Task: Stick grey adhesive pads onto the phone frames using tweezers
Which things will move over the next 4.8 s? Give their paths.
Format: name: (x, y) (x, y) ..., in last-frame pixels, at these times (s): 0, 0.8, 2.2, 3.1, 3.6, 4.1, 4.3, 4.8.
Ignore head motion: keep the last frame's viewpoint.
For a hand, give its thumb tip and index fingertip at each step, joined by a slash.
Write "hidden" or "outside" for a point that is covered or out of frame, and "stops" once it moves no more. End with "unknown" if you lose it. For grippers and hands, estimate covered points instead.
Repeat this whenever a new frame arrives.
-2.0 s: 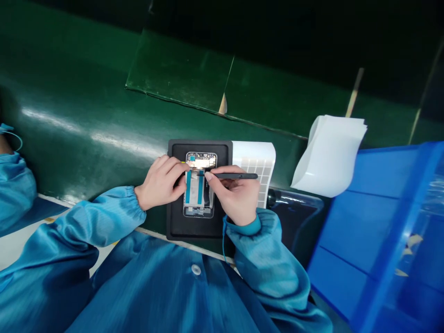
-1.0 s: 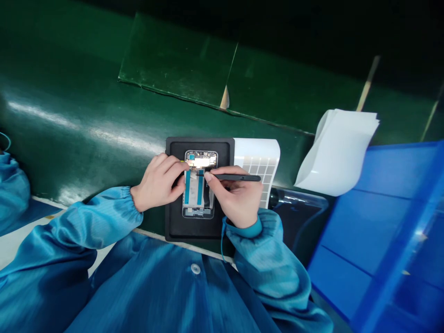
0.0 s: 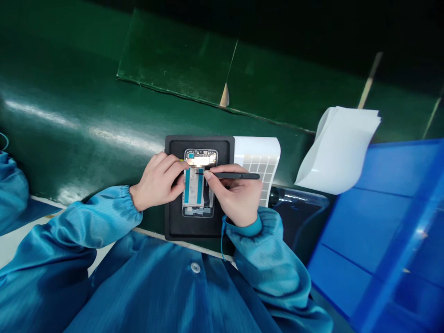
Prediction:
black tweezers: (230, 175) (229, 175) (235, 171) (246, 172) (252, 176) (343, 209) (298, 214) (279, 215)
black tray with phone frame: (198, 187) (198, 187) (199, 193) (55, 148) (55, 148) hidden hidden hidden
black tray with phone frame: hidden hidden outside outside (235, 22) (171, 106) (182, 178) (192, 170)
left hand: (182, 175)/(187, 168) (184, 177)/(190, 170) (171, 175)/(171, 150) (270, 69)/(280, 37) (195, 62)/(187, 54) (141, 56)/(138, 47) (184, 110)/(185, 103) (240, 189)/(246, 187)
right hand: (207, 172)/(210, 171) (206, 172)/(209, 171) (212, 169)/(213, 167) (230, 166)/(229, 165) (236, 169)/(235, 167) (306, 199)/(312, 192) (272, 209)/(278, 202) (254, 209)/(259, 204)

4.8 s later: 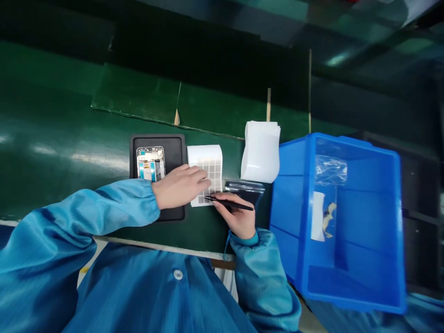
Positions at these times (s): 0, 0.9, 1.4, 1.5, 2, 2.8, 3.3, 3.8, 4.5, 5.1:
black tweezers: (230, 203) (228, 204) (240, 211) (239, 212) (227, 211) (218, 200) (177, 164) (172, 163) stops
small grey adhesive pad: hidden (207, 199) (206, 205) (204, 206) (194, 204) (189, 198) (151, 165) stops
left hand: (198, 186)/(204, 184) (197, 188)/(201, 184) (200, 187)/(202, 186) (202, 192)/(205, 191) (192, 200)/(192, 204) (146, 159)/(148, 158) (137, 164)/(139, 163) stops
right hand: (213, 202)/(215, 197) (213, 202)/(214, 198) (222, 208)/(226, 205) (220, 211)/(224, 207) (208, 210)/(212, 205) (200, 197)/(206, 195) (159, 166)/(163, 164) (156, 164)/(158, 163) stops

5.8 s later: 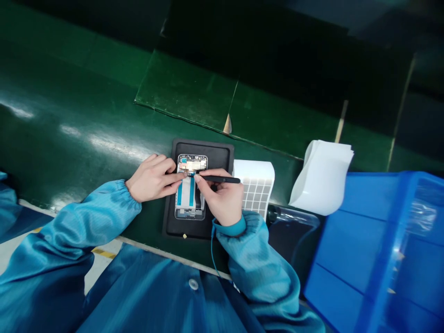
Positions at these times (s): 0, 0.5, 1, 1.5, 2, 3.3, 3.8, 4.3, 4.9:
black tweezers: (216, 179) (229, 188) (229, 187) (228, 186) (247, 187) (250, 216) hidden hidden (250, 194)
black tray with phone frame: (198, 189) (198, 189) (198, 189) (198, 189) (197, 193) outside outside outside hidden
sheet of grey adhesive pads: (254, 188) (254, 188) (254, 188) (254, 188) (254, 188) (268, 202) (275, 191) (272, 210) (272, 210)
left hand: (180, 181)/(185, 175) (180, 188)/(189, 180) (179, 189)/(184, 175) (179, 187)/(185, 172) (164, 173)/(154, 178) (244, 172)/(244, 163) (246, 171)/(246, 157) (241, 158)/(245, 156) (234, 157)/(233, 155)
right hand: (198, 176)/(200, 174) (209, 182)/(212, 179) (210, 182)/(214, 178) (209, 181)/(211, 178) (224, 184)/(226, 179) (254, 210)/(245, 206) unknown

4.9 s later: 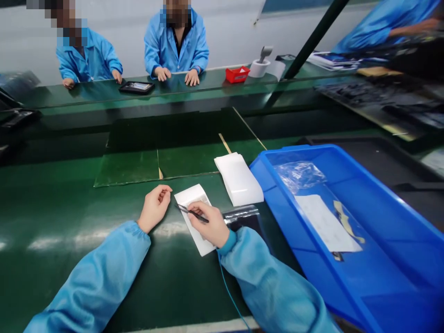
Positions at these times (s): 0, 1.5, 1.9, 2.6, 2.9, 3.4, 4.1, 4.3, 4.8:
black tweezers: (192, 214) (204, 208) (208, 208) (210, 206) (208, 203) (204, 204) (202, 208) (204, 208) (202, 201)
left hand: (172, 192)/(174, 192) (184, 207)/(183, 196) stops
right hand: (192, 214)/(188, 210) (201, 204)/(201, 208) (203, 204)/(203, 207) (208, 203)/(207, 206) (206, 200)/(205, 201) (201, 203)/(198, 199) (200, 205)/(197, 205) (203, 206)/(200, 206) (200, 201)/(198, 197)

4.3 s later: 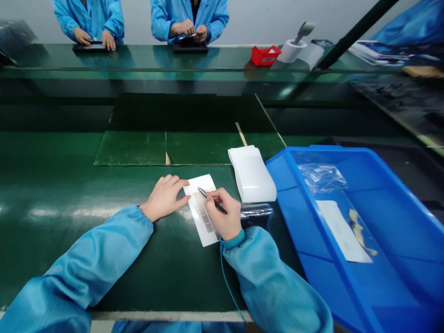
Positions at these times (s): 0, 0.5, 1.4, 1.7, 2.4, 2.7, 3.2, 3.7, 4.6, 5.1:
right hand: (212, 198)/(208, 198) (208, 192)/(207, 188) (209, 194)/(207, 191) (207, 196)/(204, 194) (208, 198)/(205, 196) (208, 199)/(205, 197) (210, 200)/(208, 200) (207, 194)/(205, 190) (206, 197)/(203, 196) (210, 194)/(208, 192)

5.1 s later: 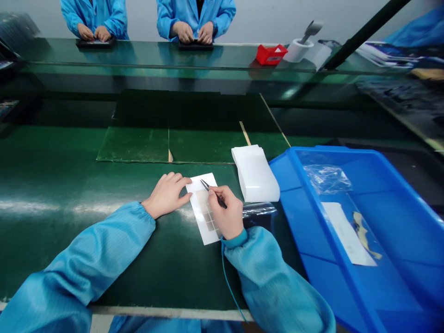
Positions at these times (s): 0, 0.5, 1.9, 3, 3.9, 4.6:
black tray with phone frame: (196, 45) (196, 45) (196, 45) (196, 45) (203, 108) (128, 168)
left hand: (190, 194)/(190, 183) (191, 193)/(190, 183) (191, 193)/(191, 184) (189, 192)/(189, 183) (170, 130)/(170, 126) (102, 147)/(104, 141)
right hand: (212, 192)/(209, 190) (210, 195)/(207, 195) (207, 197)/(204, 197) (208, 193)/(203, 188) (205, 194)/(199, 185) (206, 188)/(204, 179)

